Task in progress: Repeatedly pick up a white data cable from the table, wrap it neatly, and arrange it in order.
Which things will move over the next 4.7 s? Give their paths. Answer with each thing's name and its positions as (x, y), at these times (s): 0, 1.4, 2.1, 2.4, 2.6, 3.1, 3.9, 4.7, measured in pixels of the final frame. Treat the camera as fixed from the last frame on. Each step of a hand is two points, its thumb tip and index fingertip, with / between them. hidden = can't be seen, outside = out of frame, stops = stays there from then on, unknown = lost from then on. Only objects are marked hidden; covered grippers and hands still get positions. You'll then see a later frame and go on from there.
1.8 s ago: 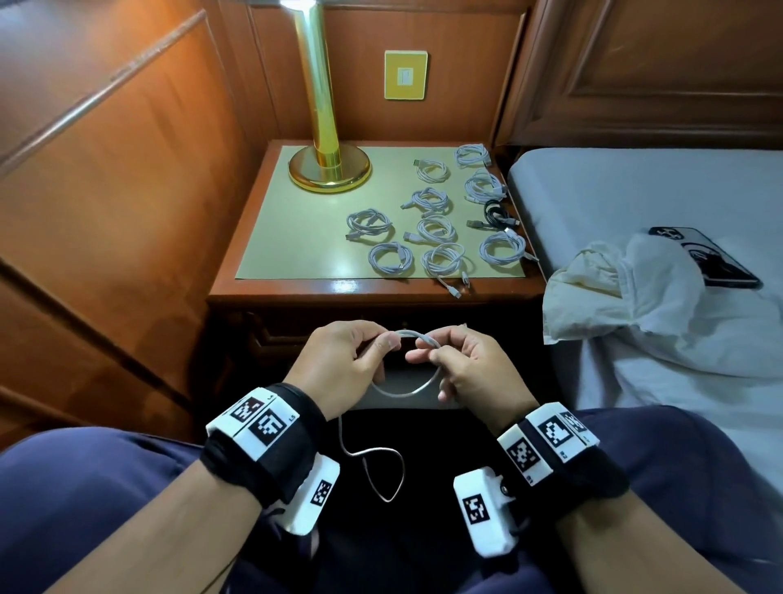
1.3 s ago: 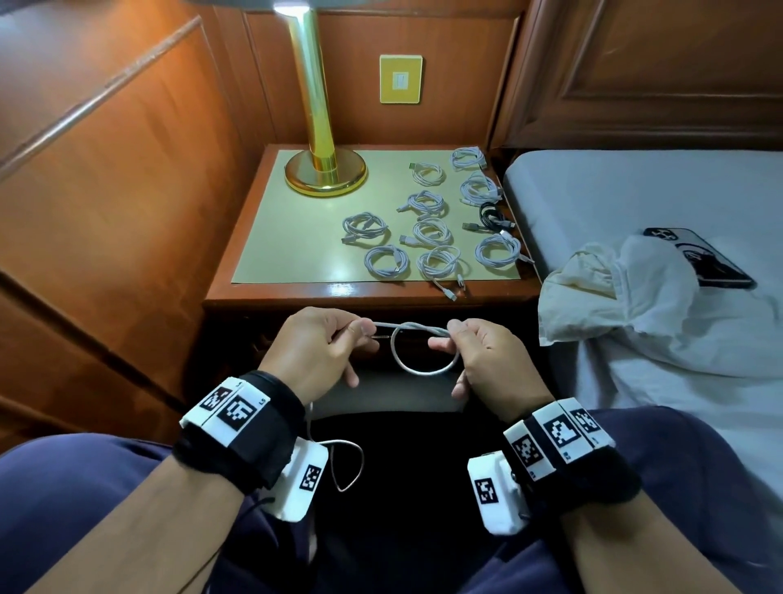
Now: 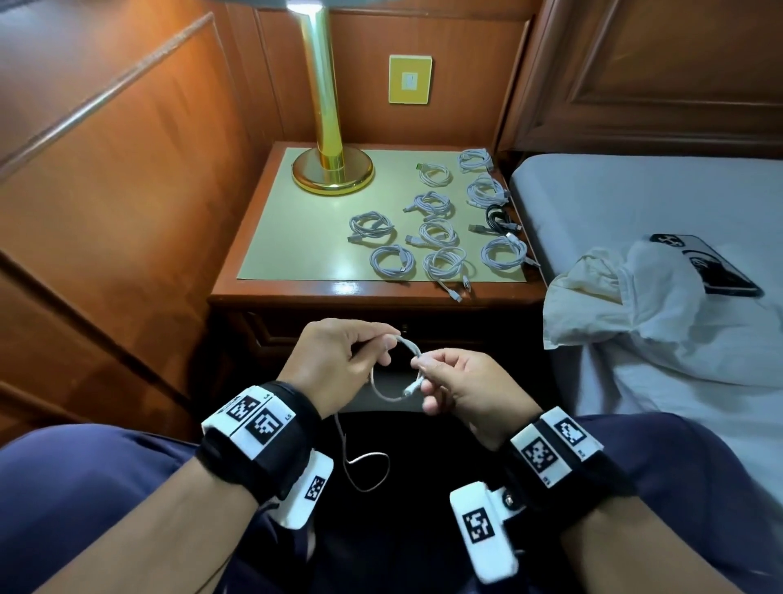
white data cable: (395, 370) (460, 302) (412, 357) (415, 356) (410, 362) (435, 336) (421, 338) (415, 368)
left hand: (389, 336)/(401, 333) (341, 299)/(349, 308) (401, 349)/(405, 346) (401, 341)/(386, 343) (403, 339)/(392, 345) (364, 313)/(359, 321) (412, 374)/(413, 373) (407, 360)/(404, 360)
right hand: (419, 359)/(412, 369) (494, 303)/(488, 302) (423, 354)/(417, 342) (432, 349)/(409, 342) (418, 361)/(404, 349) (466, 315)/(453, 329) (438, 343)/(426, 338) (439, 344)/(421, 357)

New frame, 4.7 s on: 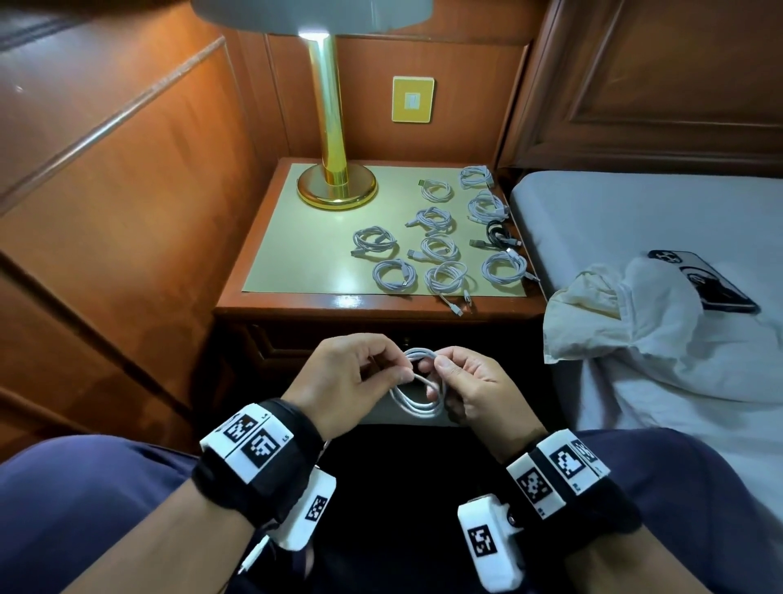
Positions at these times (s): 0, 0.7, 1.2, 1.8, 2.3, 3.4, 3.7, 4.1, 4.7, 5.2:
white data cable: (417, 382) (417, 361) (414, 369) (419, 395) (449, 341) (444, 342) (428, 378) (418, 399) (418, 387) (422, 371)
left hand: (409, 374)/(406, 374) (412, 363)/(399, 372) (381, 353)/(386, 319) (396, 368)/(410, 297) (390, 349)/(399, 343) (407, 395)/(425, 379) (416, 389)/(421, 383) (412, 369)/(413, 363) (415, 351)/(413, 359) (398, 344)/(413, 342)
right hand: (440, 358)/(422, 371) (441, 351)/(429, 364) (443, 351)/(432, 369) (446, 368)/(442, 388) (485, 330)/(470, 334) (456, 335)/(443, 338) (429, 374)/(421, 384) (433, 367)/(426, 388) (436, 354)/(429, 379) (445, 346)/(436, 370)

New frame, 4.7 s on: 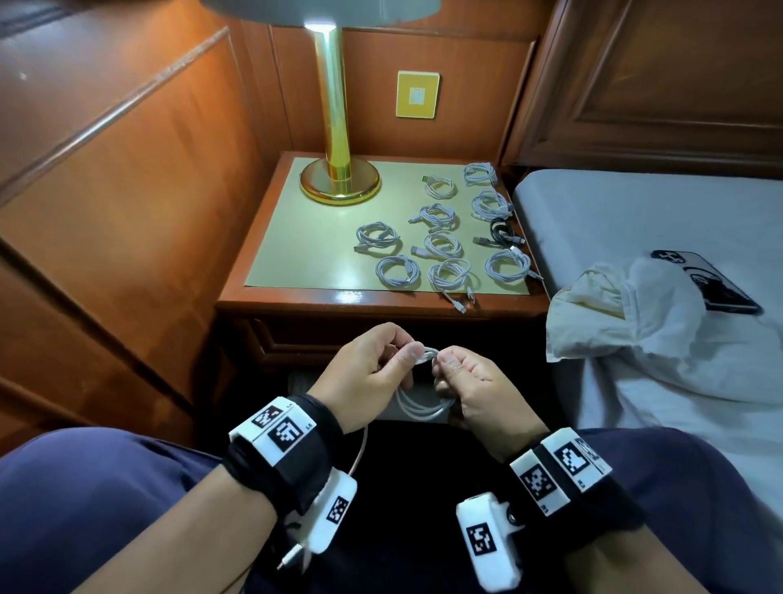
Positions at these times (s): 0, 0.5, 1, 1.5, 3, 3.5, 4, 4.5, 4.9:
white data cable: (422, 383) (426, 367) (424, 376) (432, 369) (427, 353) (468, 332) (435, 345) (425, 357) (432, 351)
left hand: (420, 348)/(417, 356) (403, 340)/(418, 339) (392, 357)/(403, 354) (412, 356)/(420, 352) (395, 345)/(400, 349) (402, 334)/(391, 351) (408, 355)/(417, 353) (417, 356)/(420, 333) (409, 376)/(409, 340)
right hand: (441, 351)/(434, 376) (450, 343)/(440, 367) (449, 345)/(446, 376) (449, 342)/(445, 372) (449, 334)/(444, 357) (497, 318)/(483, 337) (467, 328)/(455, 349) (448, 336)/(436, 354) (466, 325)/(455, 350)

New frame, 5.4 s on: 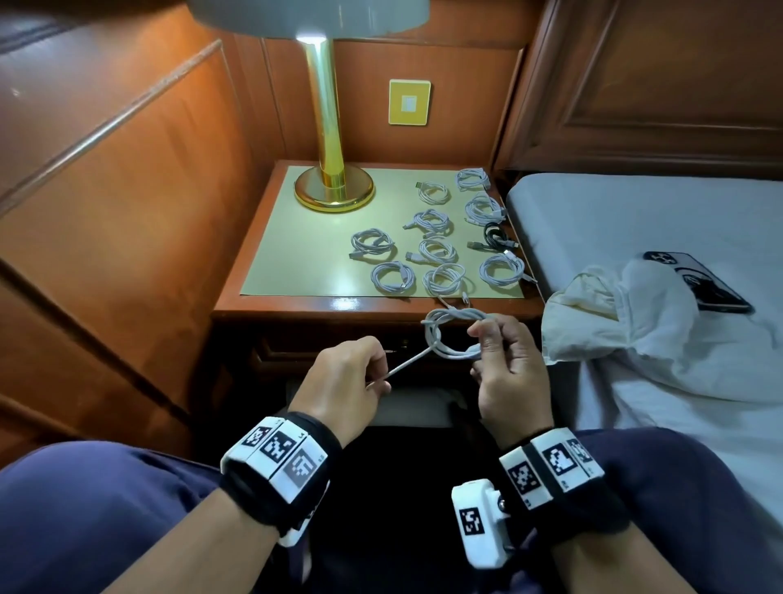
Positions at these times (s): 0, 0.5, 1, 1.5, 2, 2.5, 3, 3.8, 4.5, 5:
white data cable: (454, 333) (435, 332) (413, 362) (407, 371) (408, 369) (420, 372) (430, 367) (411, 379) (425, 369) (423, 371)
left hand: (389, 387)/(381, 376) (408, 384)/(410, 362) (414, 364)/(413, 351) (396, 351)/(408, 345) (396, 352)/(402, 341) (389, 346)/(392, 336) (410, 374)/(414, 374) (401, 373)/(406, 373) (381, 355)/(405, 357) (379, 350)/(398, 354)
right hand: (486, 322)/(470, 332) (464, 330)/(446, 345) (438, 355)/(428, 365) (425, 363)/(417, 369) (426, 359)/(424, 368) (435, 368)/(452, 364) (435, 360)/(450, 361) (425, 367)/(430, 356) (445, 352)/(434, 340) (441, 357)/(433, 345)

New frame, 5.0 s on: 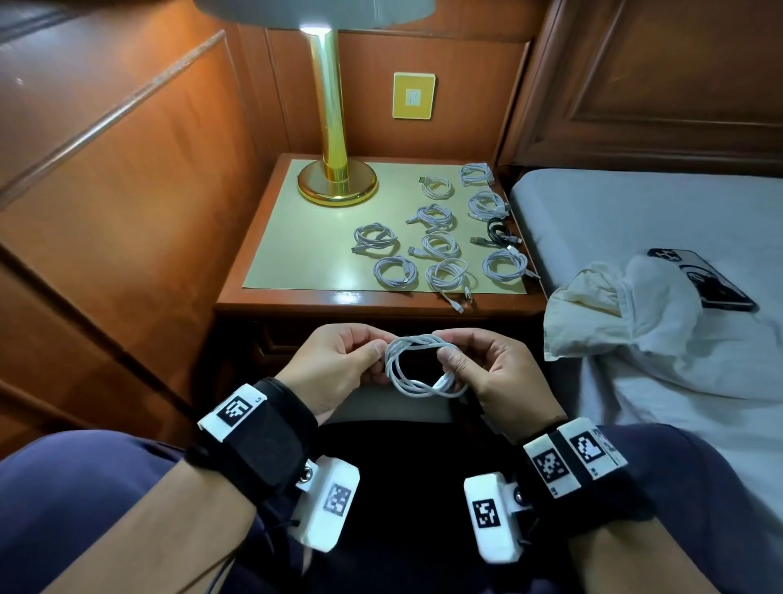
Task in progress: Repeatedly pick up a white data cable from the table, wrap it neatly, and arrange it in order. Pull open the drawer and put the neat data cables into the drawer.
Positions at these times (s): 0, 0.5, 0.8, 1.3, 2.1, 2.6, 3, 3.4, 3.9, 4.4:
white data cable: (425, 365) (428, 367) (408, 383) (341, 263) (331, 267) stops
wooden nightstand drawer: (385, 334) (385, 334) (385, 334) (385, 334) (385, 334) (385, 334) (381, 341) (366, 361) (374, 374) (385, 422)
left hand: (381, 344)/(400, 348) (384, 329)/(396, 330) (401, 364)/(404, 358) (322, 257)/(317, 257) (317, 253)/(305, 252) (391, 366)/(385, 347) (391, 384)/(391, 341) (413, 412)/(399, 397) (369, 378)/(343, 376) (371, 406)/(337, 424)
right hand: (443, 351)/(435, 339) (445, 352)/(441, 340) (421, 363)/(419, 349) (402, 310)/(402, 304) (377, 283)/(377, 286) (419, 280)/(418, 282) (463, 302)/(461, 305) (442, 342)/(451, 326) (420, 377)/(436, 377) (427, 403)/(443, 421)

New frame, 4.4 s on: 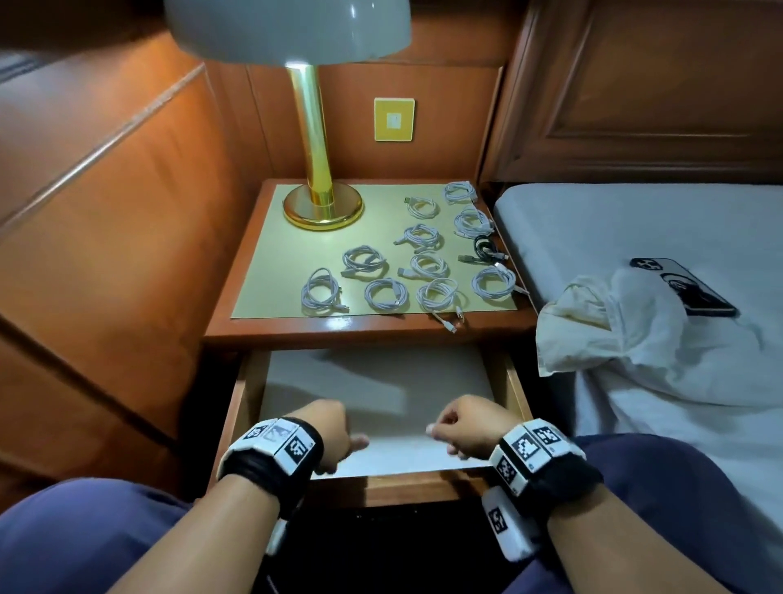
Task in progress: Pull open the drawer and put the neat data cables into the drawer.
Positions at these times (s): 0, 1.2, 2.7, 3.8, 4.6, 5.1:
white data cable: (322, 293) (341, 426) hidden (287, 452) stops
coiled white cable with long ends: (437, 296) (429, 425) (327, 452) stops
coiled white cable: (385, 294) (385, 294) (392, 338) (387, 454) stops
coiled white cable: (493, 282) (493, 282) (483, 300) (438, 448) stops
coiled white cable: (363, 260) (363, 260) (363, 260) (363, 260) (343, 313) (325, 408)
coiled white cable: (428, 265) (428, 265) (428, 265) (428, 265) (443, 309) (434, 409)
left hand: (369, 435)/(335, 455) (338, 453)/(327, 436) (401, 365)/(388, 353) (378, 298)/(367, 279) (329, 338)/(335, 329) (315, 421)/(317, 413)
right hand: (425, 428)/(443, 445) (434, 448)/(436, 432) (473, 321)/(481, 313) (437, 307)/(444, 290) (453, 326)/(454, 318) (441, 413)/(443, 412)

